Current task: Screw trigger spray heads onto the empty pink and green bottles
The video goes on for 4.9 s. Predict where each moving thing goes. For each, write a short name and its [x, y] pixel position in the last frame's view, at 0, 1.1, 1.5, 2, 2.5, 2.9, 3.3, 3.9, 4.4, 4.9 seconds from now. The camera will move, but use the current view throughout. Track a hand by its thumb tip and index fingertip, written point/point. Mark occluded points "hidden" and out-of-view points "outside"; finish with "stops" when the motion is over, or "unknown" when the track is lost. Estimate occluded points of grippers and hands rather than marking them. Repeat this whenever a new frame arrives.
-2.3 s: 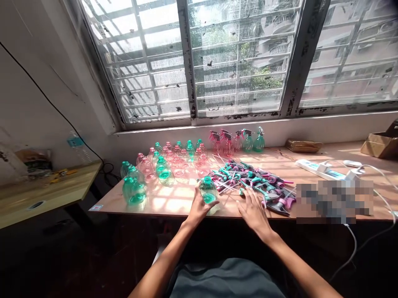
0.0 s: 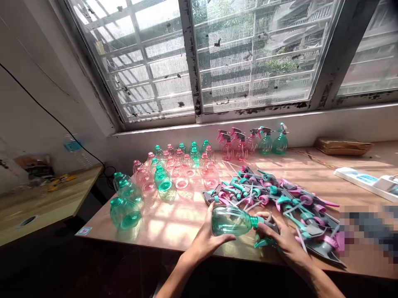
right hand: [258, 222]/[255, 218] [253, 229]/[251, 222] [255, 227]/[254, 221] stops

